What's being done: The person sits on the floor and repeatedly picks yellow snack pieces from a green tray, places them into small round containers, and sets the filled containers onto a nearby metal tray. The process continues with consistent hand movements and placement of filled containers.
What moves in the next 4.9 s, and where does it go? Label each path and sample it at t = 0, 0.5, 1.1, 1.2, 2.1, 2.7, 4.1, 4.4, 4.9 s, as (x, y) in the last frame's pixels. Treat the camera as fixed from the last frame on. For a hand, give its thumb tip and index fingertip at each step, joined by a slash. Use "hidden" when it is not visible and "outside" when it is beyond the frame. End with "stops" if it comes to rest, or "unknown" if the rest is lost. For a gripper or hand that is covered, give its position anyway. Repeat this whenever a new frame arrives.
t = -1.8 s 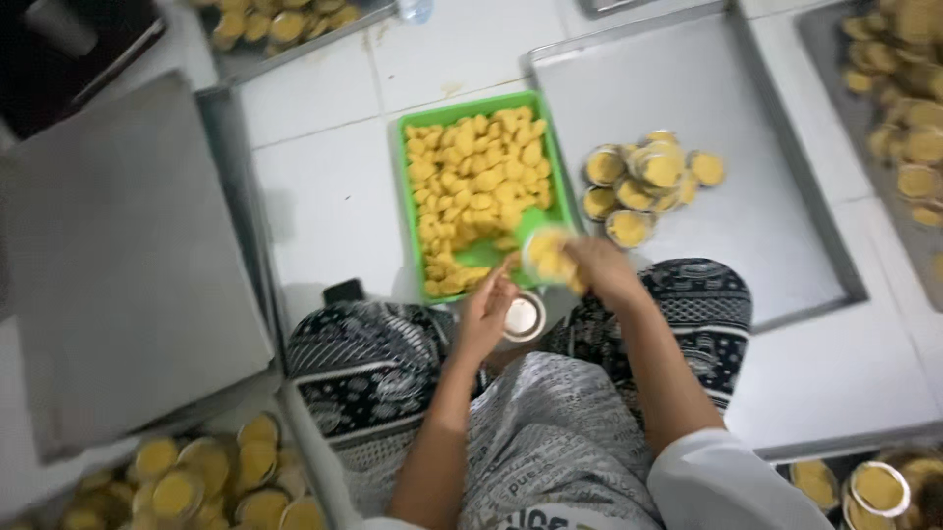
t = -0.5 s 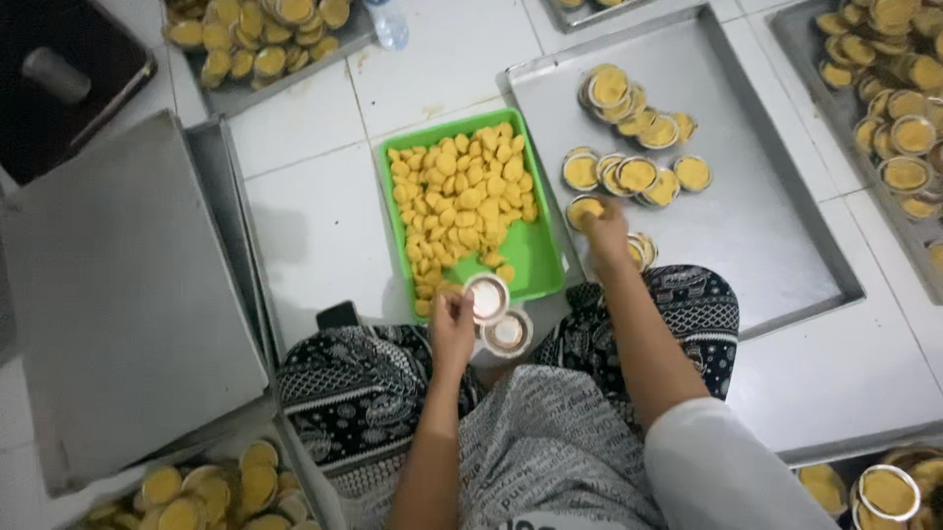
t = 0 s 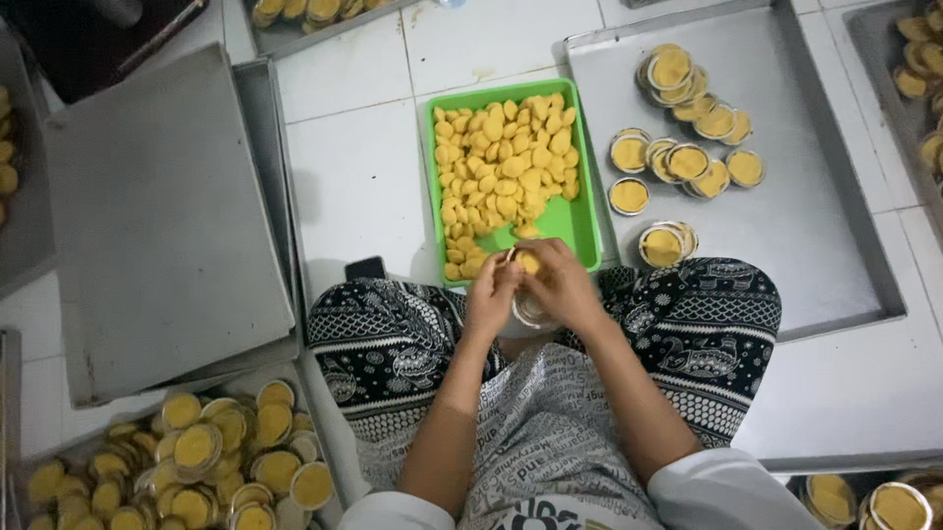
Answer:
small round metal tin: (522, 266) (518, 270) (532, 283) (535, 280) (670, 196) stops
small round metal tin: (533, 308) (533, 308) hidden hidden (534, 275) (512, 265) (528, 274) (550, 260) (634, 200)
yellow dough piece: (528, 262) (521, 270) (530, 283) (534, 279) (670, 196) stops
yellow dough piece: hidden hidden hidden hidden (589, 235) (512, 265) (526, 273) (548, 260) (634, 201)
left hand: (517, 261)/(516, 255) (513, 263)/(509, 266) (516, 269)/(522, 252) (547, 285)/(525, 249) (519, 268)/(507, 275) (512, 264)/(501, 264) (512, 258)/(506, 255) (524, 265)/(522, 257) (527, 283)/(525, 279)
right hand: (522, 282)/(516, 249) (555, 254)/(555, 247) (538, 268)/(530, 276) (552, 261)/(534, 271) (589, 242)/(593, 223) (546, 272)/(539, 268) (526, 267)/(531, 279) (564, 244)/(559, 260) (612, 222)/(614, 219)

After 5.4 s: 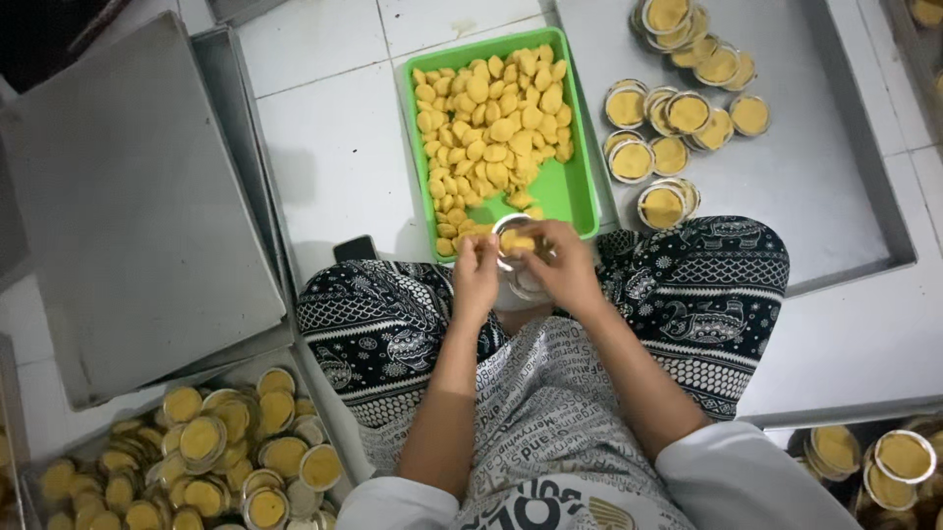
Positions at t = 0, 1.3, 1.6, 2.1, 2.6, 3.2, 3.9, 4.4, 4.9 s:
small round metal tin: (514, 240) (657, 155) stops
small round metal tin: hidden (536, 276) (535, 276) (507, 246) (495, 226) (507, 246) (575, 201) (656, 106) (656, 106)
small round metal tin: hidden hidden hidden (536, 280) (536, 280) (536, 280) (536, 280) (540, 269) (511, 240)
yellow dough piece: (516, 241) (657, 155) stops
yellow dough piece: hidden hidden hidden (547, 213) (498, 231) (506, 245) (579, 201) (658, 106) (658, 106)
yellow dough piece: hidden hidden hidden hidden hidden hidden hidden (618, 171) (513, 243)
left hand: (493, 236)/(494, 248) (525, 256)/(526, 246) (525, 259)/(516, 255) (498, 238)/(497, 249) (480, 229)/(477, 226) (501, 241)/(498, 233) (545, 261)/(546, 240) (519, 244)/(513, 251) (509, 243)/(499, 237)
right hand: (520, 251)/(523, 229) (595, 170)/(599, 170) (510, 231)/(509, 201) (542, 203)/(549, 195) (500, 247)/(494, 204) (510, 248)/(505, 248) (600, 189)/(599, 198) (609, 179)/(617, 167) (516, 260)/(528, 223)

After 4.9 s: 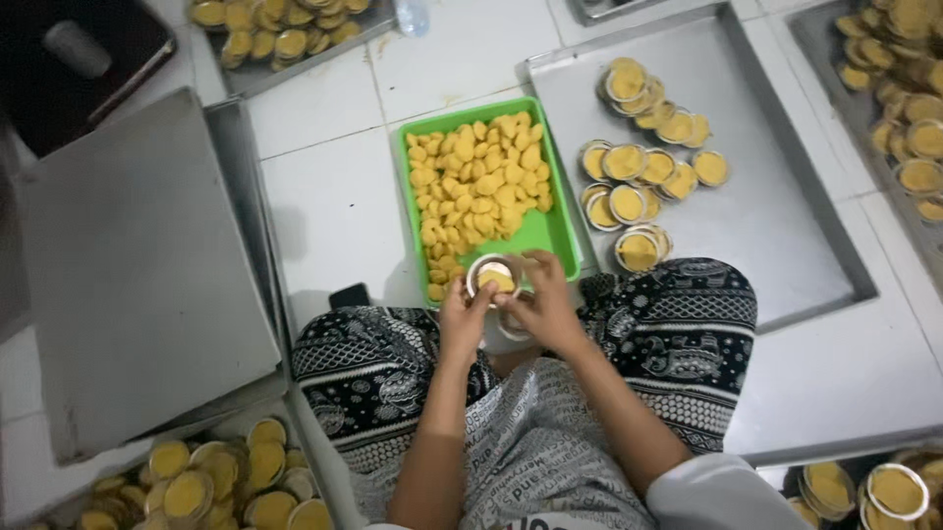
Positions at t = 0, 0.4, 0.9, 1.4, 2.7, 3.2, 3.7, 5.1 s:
small round metal tin: (494, 280) (506, 287) (510, 294) (505, 291) (600, 202) (603, 176) stops
small round metal tin: hidden hidden hidden hidden (472, 274) (423, 267) (419, 272) (486, 274)
yellow dough piece: (495, 281) (505, 285) (510, 294) (505, 291) (600, 202) (603, 176) stops
left hand: (492, 282)/(483, 277) (504, 284)/(496, 268) (502, 288)/(501, 267) (490, 278)/(484, 273) (459, 262)/(451, 247) (399, 271)/(405, 266) (396, 277)/(402, 270) (494, 274)/(487, 281)
right hand: (499, 298)/(509, 263) (511, 283)/(506, 291) (534, 269)/(516, 289) (502, 291)/(508, 285) (613, 198)/(611, 206) (459, 242)/(455, 238) (448, 293)/(449, 263) (484, 297)/(487, 258)

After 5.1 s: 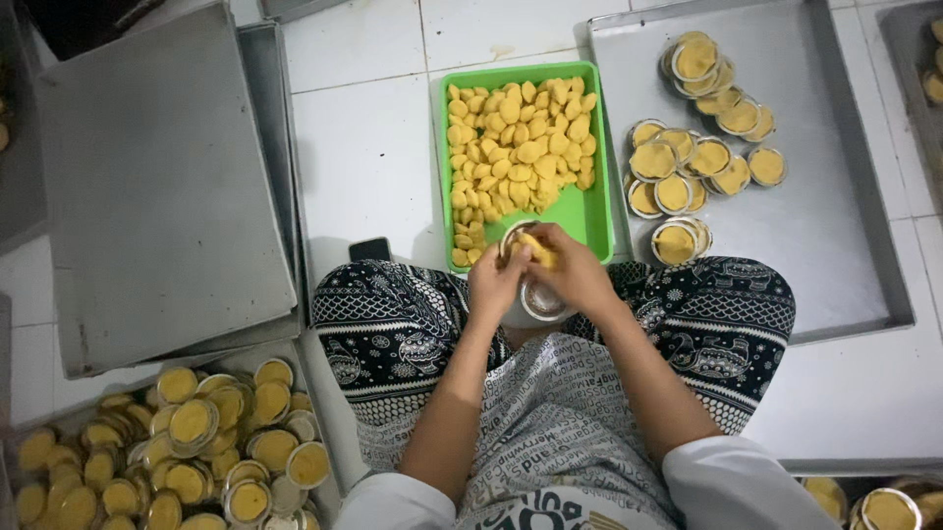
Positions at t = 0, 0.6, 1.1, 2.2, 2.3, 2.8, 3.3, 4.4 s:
small round metal tin: (523, 246) (529, 260) (533, 263) (688, 195) stops
small round metal tin: (545, 296) (545, 296) (545, 296) (545, 295) (545, 295) (545, 291) (546, 259) (548, 266)
yellow dough piece: (536, 249) (525, 261) (536, 263) (689, 195) stops
yellow dough piece: hidden hidden hidden hidden hidden (598, 219) (551, 262) (544, 265)
left hand: (531, 248)/(522, 253) (509, 238)/(510, 240) (522, 250)/(531, 242) (544, 276)/(544, 268) (542, 273)/(542, 267) (539, 271)/(531, 271) (531, 253)/(525, 259) (569, 275)/(549, 243)
right hand: (519, 270)/(527, 230) (522, 263)/(527, 257) (537, 275)/(535, 251) (635, 199)/(652, 201) (580, 209)/(582, 194) (616, 204)/(598, 204) (541, 268)/(548, 248) (568, 249)/(555, 254)

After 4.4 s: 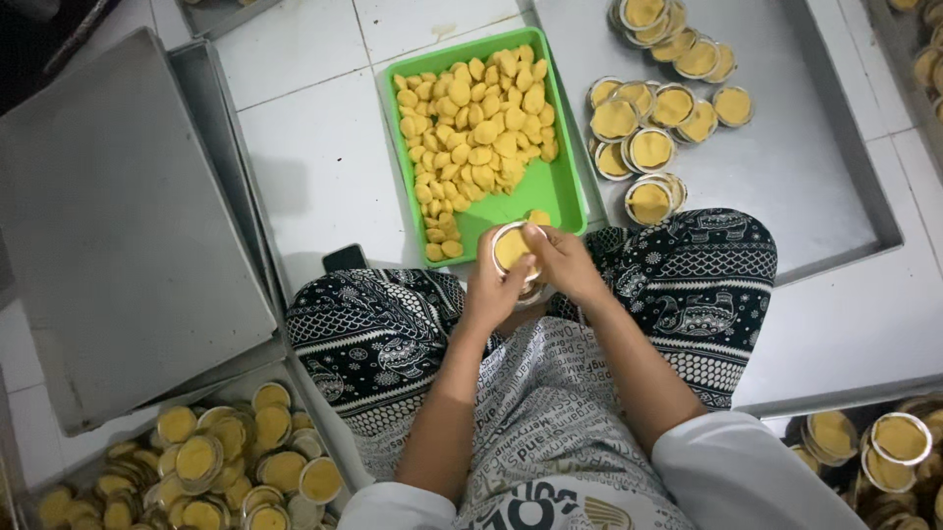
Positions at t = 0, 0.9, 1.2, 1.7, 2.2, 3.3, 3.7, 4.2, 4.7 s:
small round metal tin: (517, 249) (656, 116) stops
small round metal tin: hidden (510, 248) (502, 243) (488, 246) (506, 259) (607, 142) (613, 121) stops
small round metal tin: hidden (520, 280) (520, 280) (520, 280) (520, 280) (520, 280) (521, 278) (504, 249) (517, 260)
yellow dough piece: (514, 249) (656, 116) stops
yellow dough piece: hidden (578, 191) (504, 243) (493, 245) (506, 259) (607, 142) (613, 121) stops
yellow dough piece: hidden hidden hidden (552, 248) (531, 292) (600, 184) (621, 152) (513, 252) (515, 260)
left hand: (534, 258)/(510, 227) (488, 245)/(489, 258) (499, 239)/(480, 237) (481, 242)/(484, 239) (497, 251)/(497, 238) (531, 261)/(533, 247) (508, 261)/(500, 257) (505, 247)/(491, 241) (493, 242)/(513, 248)
right hand: (531, 230)/(520, 236) (571, 203)/(591, 184) (505, 261)/(504, 228) (560, 243)/(546, 206) (518, 242)/(499, 262) (618, 145)/(616, 148) (602, 171)/(614, 157) (512, 260)/(503, 241) (508, 268)/(514, 262)

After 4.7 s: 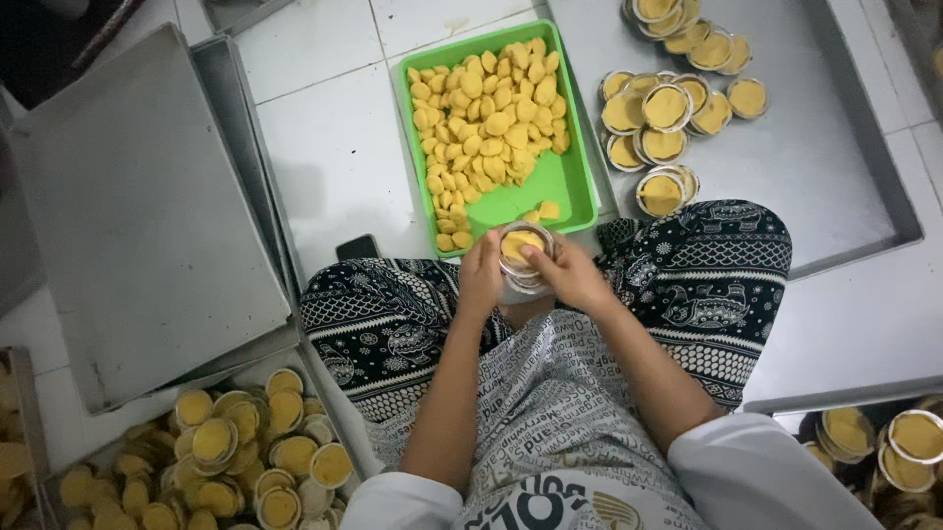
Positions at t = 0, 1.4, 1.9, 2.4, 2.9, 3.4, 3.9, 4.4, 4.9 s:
small round metal tin: (525, 249) (652, 133) (656, 141) (656, 141) (656, 141) (656, 141) (656, 141) hidden hidden
small round metal tin: hidden (525, 264) (530, 268) (511, 233) (499, 241) (508, 242) (541, 240) (658, 155) (658, 155)
yellow dough piece: (522, 246) (651, 133) (656, 141) (656, 141) (656, 141) (656, 141) (656, 141) hidden hidden
yellow dough piece: hidden (544, 207) (520, 220) (551, 193) (500, 241) (508, 241) (541, 239) (658, 155) (658, 155)
yellow dough piece: hidden hidden hidden (570, 236) (543, 264) (543, 291) (584, 272) (621, 178) (539, 241)
left hand: (501, 231)/(521, 237) (475, 227)/(479, 213) (520, 254)/(519, 244) (495, 239)/(494, 244) (498, 235)/(494, 233) (503, 238)/(500, 223) (520, 244)/(521, 222) (513, 254)/(510, 250) (516, 256)/(510, 254)
right hand: (515, 256)/(522, 251) (642, 150)/(643, 155) (519, 238)/(511, 218) (558, 190)/(544, 185) (519, 232)/(523, 226) (506, 253)/(509, 245) (555, 226)/(551, 242) (624, 153)/(624, 159) (540, 251)/(550, 234)

